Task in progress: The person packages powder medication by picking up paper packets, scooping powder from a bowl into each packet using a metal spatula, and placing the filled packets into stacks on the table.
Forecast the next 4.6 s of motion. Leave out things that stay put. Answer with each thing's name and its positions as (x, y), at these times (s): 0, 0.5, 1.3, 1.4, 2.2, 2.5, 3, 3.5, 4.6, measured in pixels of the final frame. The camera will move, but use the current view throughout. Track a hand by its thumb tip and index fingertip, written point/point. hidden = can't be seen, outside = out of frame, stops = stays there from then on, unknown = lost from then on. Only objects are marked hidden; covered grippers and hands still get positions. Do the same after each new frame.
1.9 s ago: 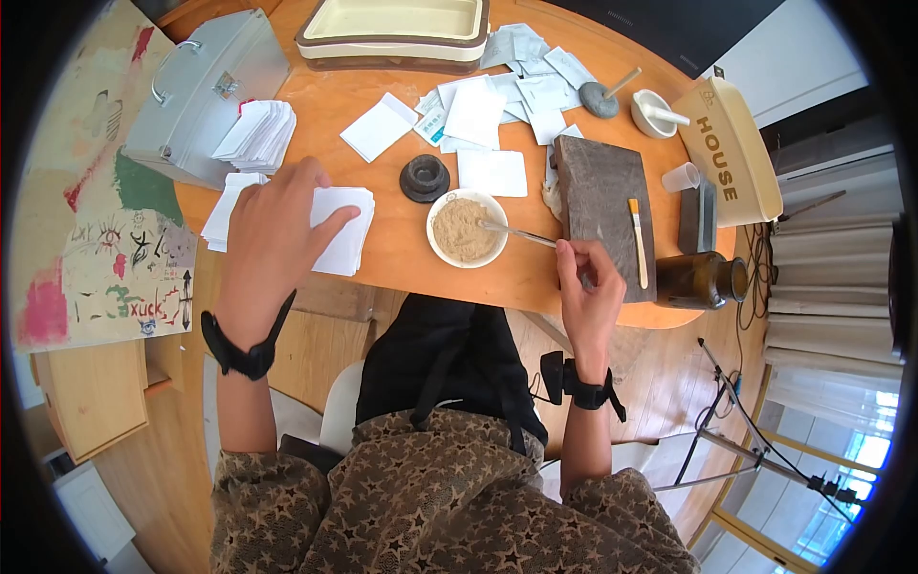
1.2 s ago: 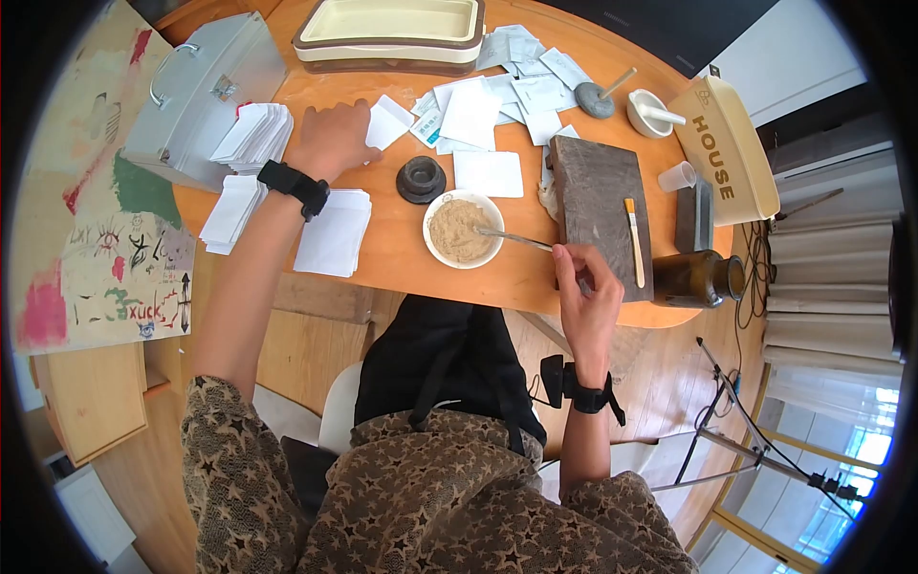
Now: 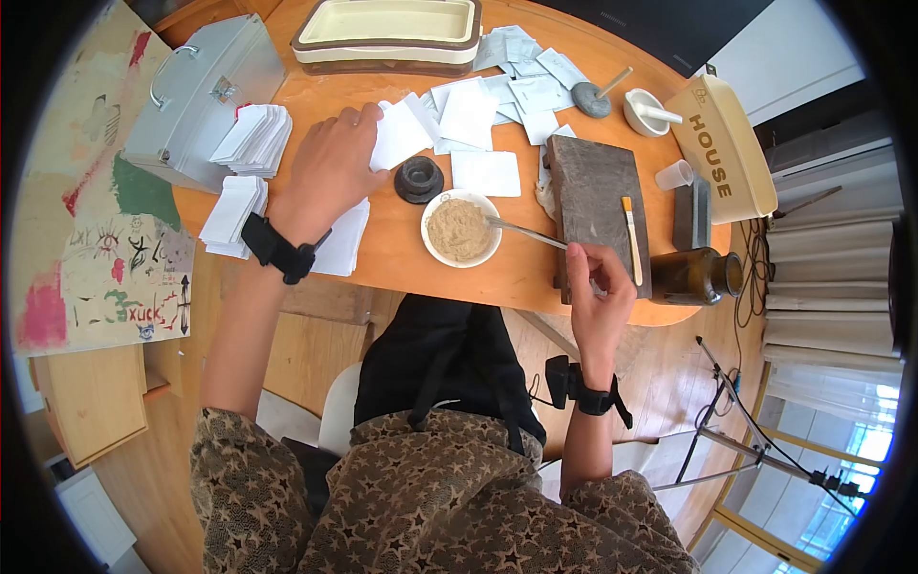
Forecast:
metal spatula: (529, 234) (535, 217) (537, 215) (537, 217) (537, 217) (545, 208) (542, 214) (523, 225) (514, 235)
white paper packet: (402, 131) (450, 186) (467, 204) (467, 204) (470, 197) (466, 190) (338, 194) (335, 229) (337, 232)
left hand: (374, 169)/(374, 117) (408, 222)/(424, 162) (419, 236)/(442, 167) (420, 238)/(443, 169) (425, 230)/(442, 162) (420, 228)/(435, 158) (334, 239)/(317, 171) (335, 266)/(310, 227) (347, 284)/(326, 262)
right hand: (572, 249)/(573, 255) (583, 237)/(583, 242) (583, 233)/(582, 240) (582, 233)/(580, 241) (577, 245)/(581, 243) (592, 240)/(595, 241) (590, 239)/(588, 245) (568, 246)/(568, 250) (555, 246)/(559, 255)

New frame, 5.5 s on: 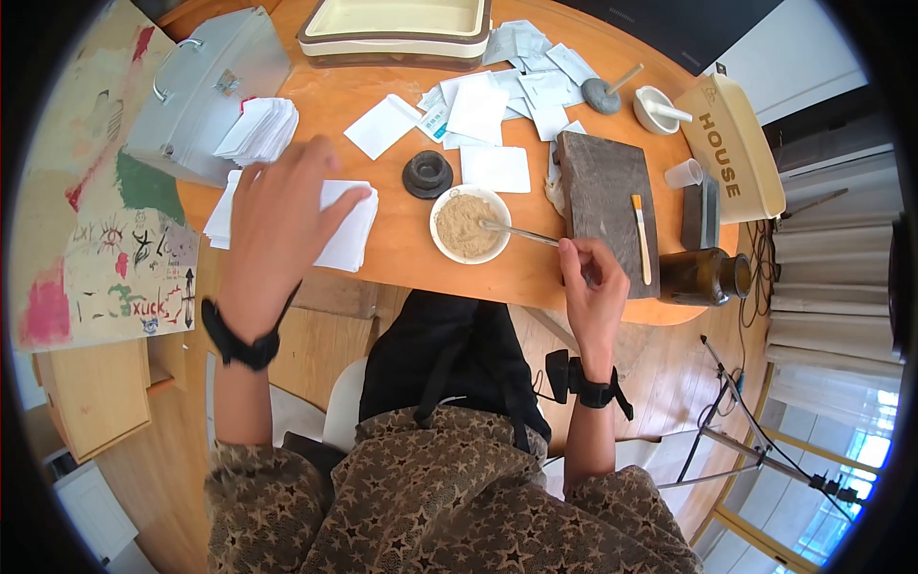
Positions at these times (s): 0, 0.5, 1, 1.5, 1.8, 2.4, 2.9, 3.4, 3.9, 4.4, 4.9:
metal spatula: (522, 232) (530, 235) (531, 234) (549, 188) (553, 179) (555, 187) (551, 195) (578, 183) (534, 212) (518, 237) (520, 238)
white paper packet: (382, 126) (394, 120) (395, 122) (431, 125) (465, 158) (482, 173) (490, 171) (441, 159) (322, 217) (335, 225) (332, 227)
left hand: (353, 192)/(322, 167) (378, 155)/(366, 123) (373, 159)/(362, 117) (396, 162)/(393, 112) (424, 197)/(426, 137) (438, 207)/(445, 145) (451, 202)/(462, 142) (409, 203)/(409, 135) (317, 271)/(294, 224) (346, 278)/(308, 236) (249, 134)/(223, 118)
right hand: (565, 243)/(569, 254) (573, 247)/(575, 256) (573, 247)/(575, 254) (602, 212)/(599, 220) (603, 200)/(601, 207) (600, 204)/(597, 211) (589, 218)/(592, 214) (629, 215)/(626, 219) (587, 237)/(587, 240) (567, 255)/(570, 259) (569, 258)/(569, 262)

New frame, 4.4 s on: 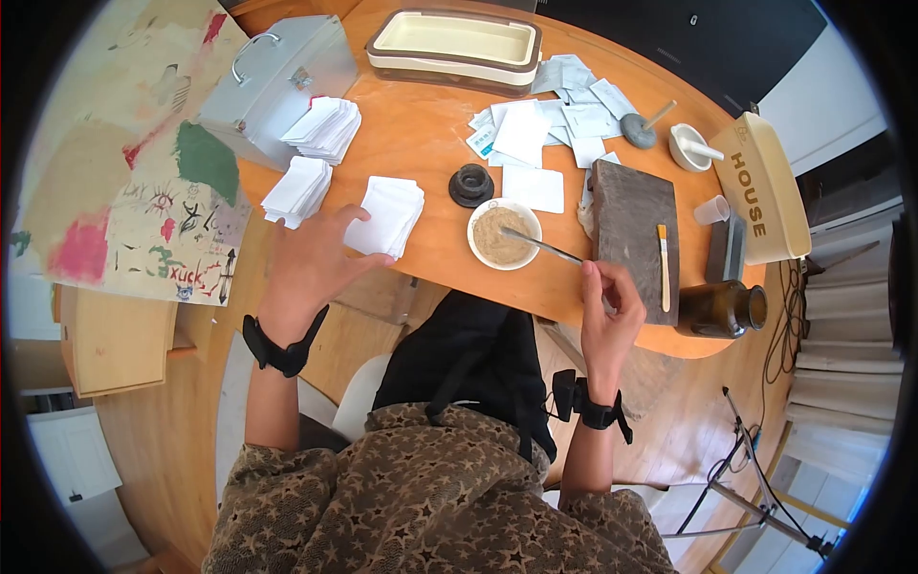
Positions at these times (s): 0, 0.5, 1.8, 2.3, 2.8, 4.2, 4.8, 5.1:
metal spatula: (544, 245) (547, 248) (563, 247) stops
tall stack of white paper packets: (323, 128) (329, 128) (388, 118) (421, 113) stops
thick stack of white paper packets: (297, 191) (297, 191) (297, 191) (297, 191) (297, 191) (314, 144) (324, 131) (328, 130)
left hand: (385, 260)/(357, 220) (316, 125)/(294, 108) (366, 143)/(376, 108) (395, 134)/(407, 95) (389, 141)/(406, 75) (303, 181)/(309, 153) (335, 157)/(318, 139) (330, 152)/(336, 123)
right hand: (587, 266)/(589, 271) (589, 271)/(590, 276) (603, 269)/(603, 274) stops

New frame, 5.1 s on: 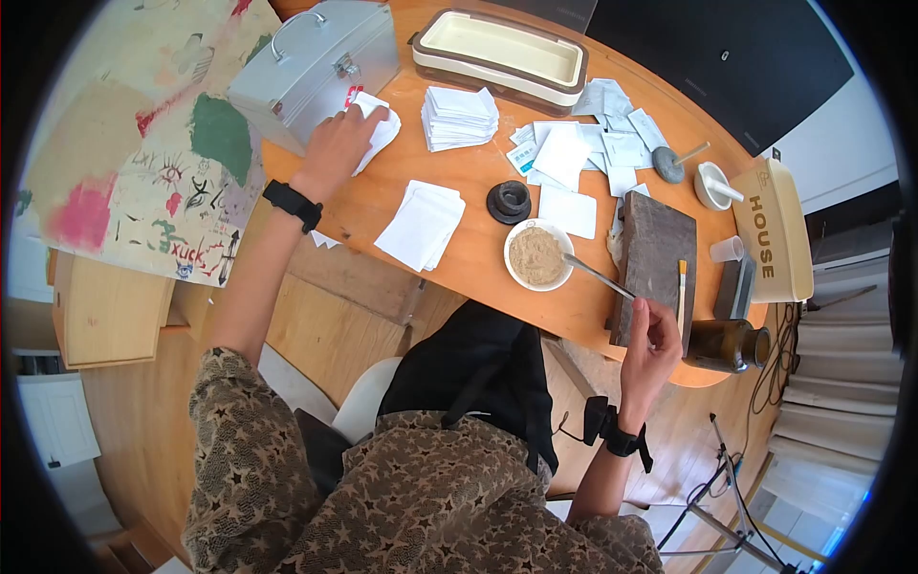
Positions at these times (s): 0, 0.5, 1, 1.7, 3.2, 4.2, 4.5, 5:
thick stack of white paper packets: (374, 126) (372, 120) (373, 117) (376, 119) (393, 124) stops
low stack of white paper packets: (420, 227) (420, 227) (420, 227) (420, 227) (385, 199) (365, 198) stops
left hand: (365, 147)/(376, 118) (351, 167)/(368, 143) (358, 166)/(398, 124) (361, 137)/(395, 120) (380, 221)/(387, 194) (432, 117)/(431, 90) (467, 127)/(455, 88) (453, 126)/(452, 91)

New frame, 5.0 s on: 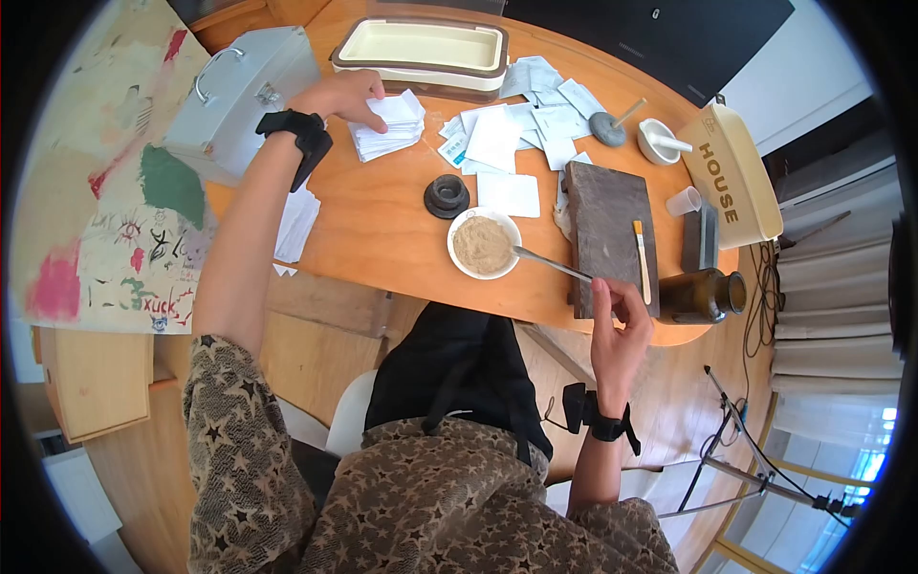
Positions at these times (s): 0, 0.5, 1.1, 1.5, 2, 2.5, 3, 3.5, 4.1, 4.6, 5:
metal spatula: (554, 264) (546, 253) (533, 238) (534, 238) (538, 236) (523, 237) (509, 255) (523, 237) (538, 245) (533, 242) (529, 242)
white paper packet: (393, 109) (389, 88) (429, 238) (435, 247) (434, 249) (445, 247) (461, 238) (408, 234) (370, 231) (390, 234) (375, 233)
left hand: (379, 132)/(374, 99) (377, 119)/(371, 77) (428, 286)/(429, 214) (435, 300)/(438, 222) (433, 301)/(437, 222) (435, 292)/(449, 219) (453, 284)/(444, 202) (419, 274)/(390, 225) (378, 249)/(360, 239) (382, 209)/(366, 227) (367, 132)/(357, 114)
right hand: (597, 283)/(597, 286) (585, 268)/(586, 273) (571, 245)/(575, 251) (569, 244)/(574, 251) (575, 246)/(579, 251) (568, 248)/(570, 254) (538, 268)/(546, 261) (570, 255)/(574, 253) (579, 258)/(584, 259) (568, 251)/(571, 254) (564, 250)/(569, 255)

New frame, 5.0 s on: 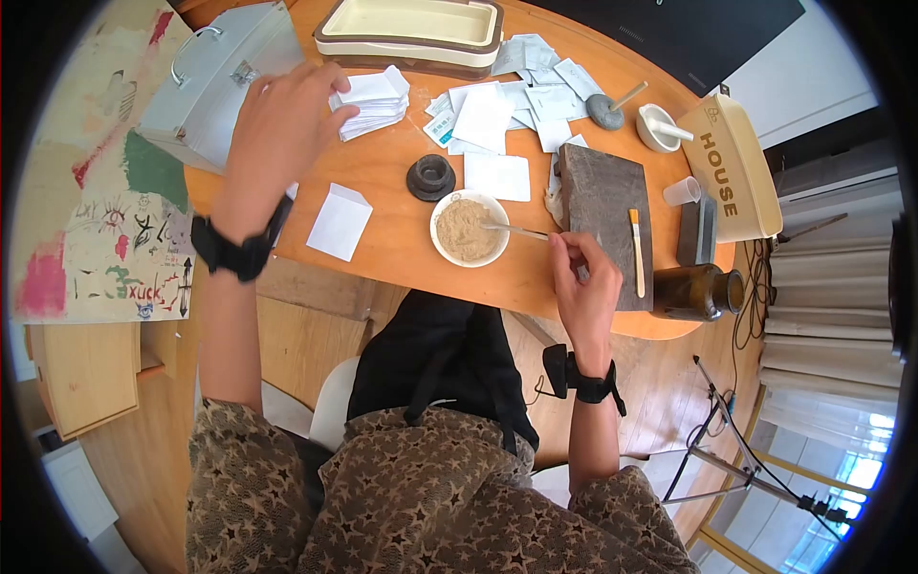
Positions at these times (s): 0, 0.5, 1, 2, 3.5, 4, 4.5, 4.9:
metal spatula: (518, 230) (521, 231) (521, 235) (525, 234) (514, 238) (499, 244) (494, 237) (510, 234)
white paper packet: hidden (378, 86) (378, 87) (396, 174) (429, 247) (436, 242) (411, 230) (341, 218)
left hand: (343, 109)/(332, 90) (370, 111)/(352, 78) (364, 108)/(353, 81) (391, 216)/(377, 164) (418, 282)/(436, 215) (427, 279)/(444, 210) (413, 273)/(394, 197) (345, 248)/(315, 199)
right hand: (555, 239)/(561, 244) (558, 246)/(563, 247) (557, 249)/(560, 250) (560, 247)/(564, 250) (567, 253)/(569, 256) (540, 257)/(549, 257) (534, 261)/(542, 260) (555, 253)/(560, 253)

